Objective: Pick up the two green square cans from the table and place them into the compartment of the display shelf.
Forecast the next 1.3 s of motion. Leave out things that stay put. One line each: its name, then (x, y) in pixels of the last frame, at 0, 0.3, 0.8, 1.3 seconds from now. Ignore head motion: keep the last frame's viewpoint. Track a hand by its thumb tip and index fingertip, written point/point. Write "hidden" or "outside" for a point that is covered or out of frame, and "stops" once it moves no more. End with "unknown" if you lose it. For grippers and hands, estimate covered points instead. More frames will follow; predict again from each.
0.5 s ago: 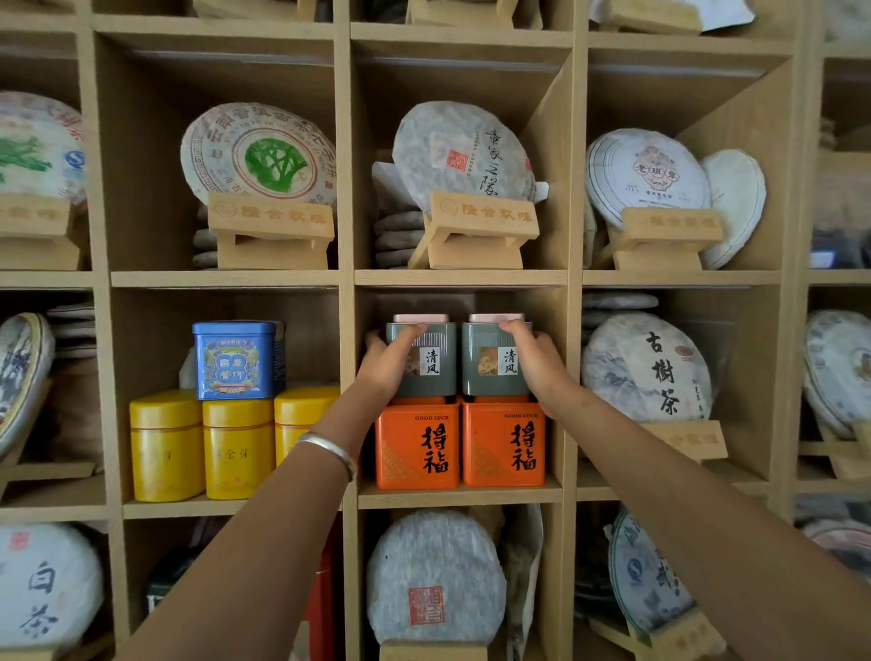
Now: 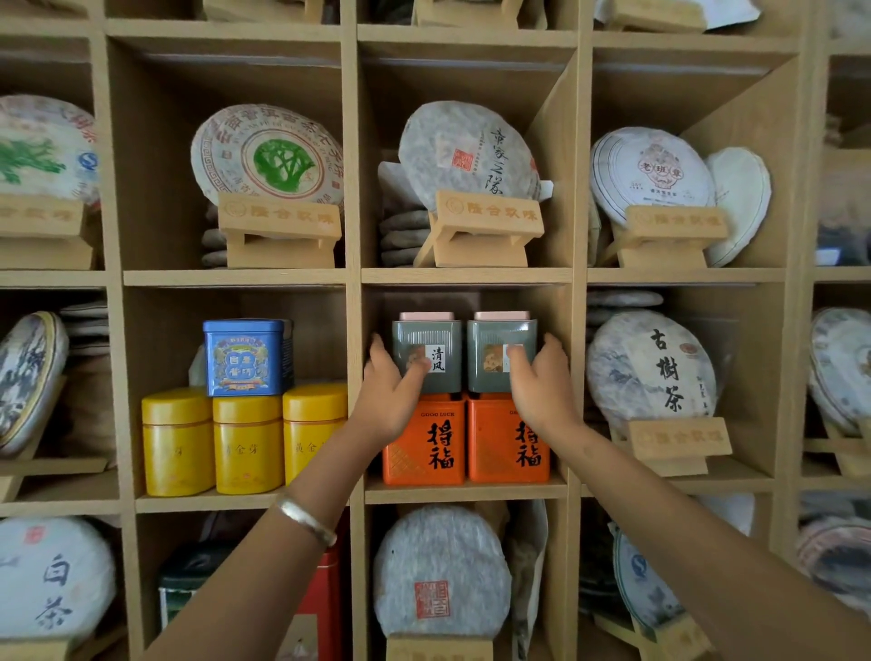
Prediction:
left hand: (426, 357)/(375, 334) (458, 421)/(428, 359) (453, 421)/(424, 363) (445, 420)/(422, 359)
right hand: (510, 346)/(529, 339) (509, 426)/(528, 366) stops

